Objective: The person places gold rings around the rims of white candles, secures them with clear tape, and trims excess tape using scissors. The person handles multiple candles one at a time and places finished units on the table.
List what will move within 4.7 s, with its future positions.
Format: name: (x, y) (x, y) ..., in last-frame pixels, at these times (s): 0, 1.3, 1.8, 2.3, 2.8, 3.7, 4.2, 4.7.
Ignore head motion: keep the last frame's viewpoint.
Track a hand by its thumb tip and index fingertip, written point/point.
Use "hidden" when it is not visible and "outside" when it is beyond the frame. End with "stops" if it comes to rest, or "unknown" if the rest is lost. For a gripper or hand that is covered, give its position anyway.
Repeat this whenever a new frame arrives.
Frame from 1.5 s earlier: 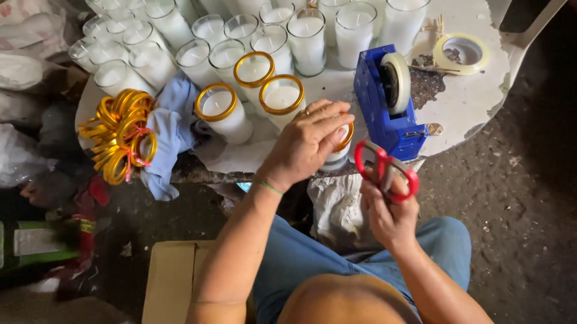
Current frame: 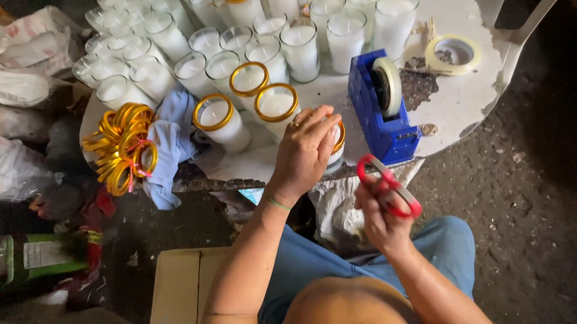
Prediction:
red-handled scissors: (386, 192) (455, 106) (437, 99) stops
white glass candle with gold ring: (334, 148) (314, 150) (317, 147) (319, 147) (330, 149) (331, 150) (329, 151) (331, 145)
left hand: (335, 132)/(342, 118) (339, 175)/(278, 136) (342, 173)/(291, 116) (343, 165)/(302, 118) (346, 171)/(321, 118) (349, 172)/(328, 123) (349, 172)/(326, 121) (339, 167)/(311, 115)
right hand: (356, 194)/(358, 198) (454, 122)/(453, 101) (402, 137)/(392, 124) (331, 157)/(336, 129) (349, 131)/(356, 140) (345, 127)/(348, 135) (347, 132)/(342, 132) (345, 148)/(345, 119)

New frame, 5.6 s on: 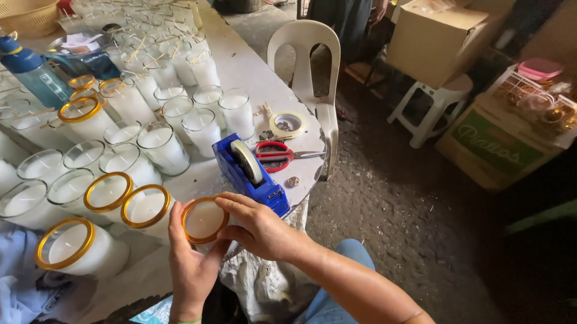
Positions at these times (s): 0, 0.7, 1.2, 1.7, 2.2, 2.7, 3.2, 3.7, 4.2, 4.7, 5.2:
left hand: (228, 235)/(177, 202) (225, 238)/(178, 201) (224, 237)/(179, 199) (229, 252)/(197, 241) (269, 212)/(285, 208) (287, 222)/(291, 220) (295, 229)/(296, 220) (255, 245)/(250, 237) (151, 258)/(155, 247) (173, 228)/(168, 225) (236, 225)/(180, 208)
right hand: (221, 231)/(217, 198) (219, 233)/(217, 200) (216, 236)/(216, 201) (283, 173)/(275, 160) (320, 250)/(328, 228) (288, 216)/(282, 204) (276, 206)/(263, 201) (267, 240)/(247, 215) (279, 260)/(268, 236) (273, 253)/(263, 232) (258, 280)/(256, 256)

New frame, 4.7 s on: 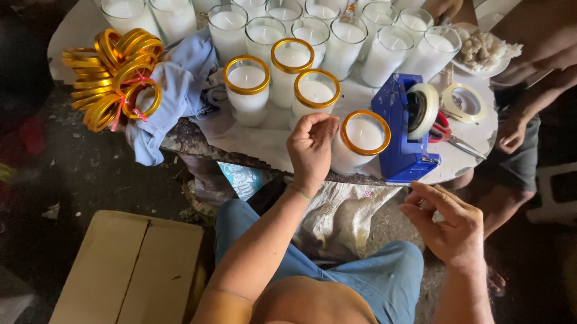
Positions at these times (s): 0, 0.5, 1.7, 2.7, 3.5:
white glass candle with gold ring: (360, 141) (364, 140) (342, 153) (343, 150) (352, 149)
left hand: (335, 123)/(333, 117) (381, 160)/(348, 111) (338, 174)/(337, 120) (341, 169)/(336, 117) (344, 165)/(335, 116)
right hand: (402, 208)/(414, 184) (382, 220)/(399, 200) (369, 167)/(366, 156) (357, 155)/(367, 144) (380, 157)/(381, 128)

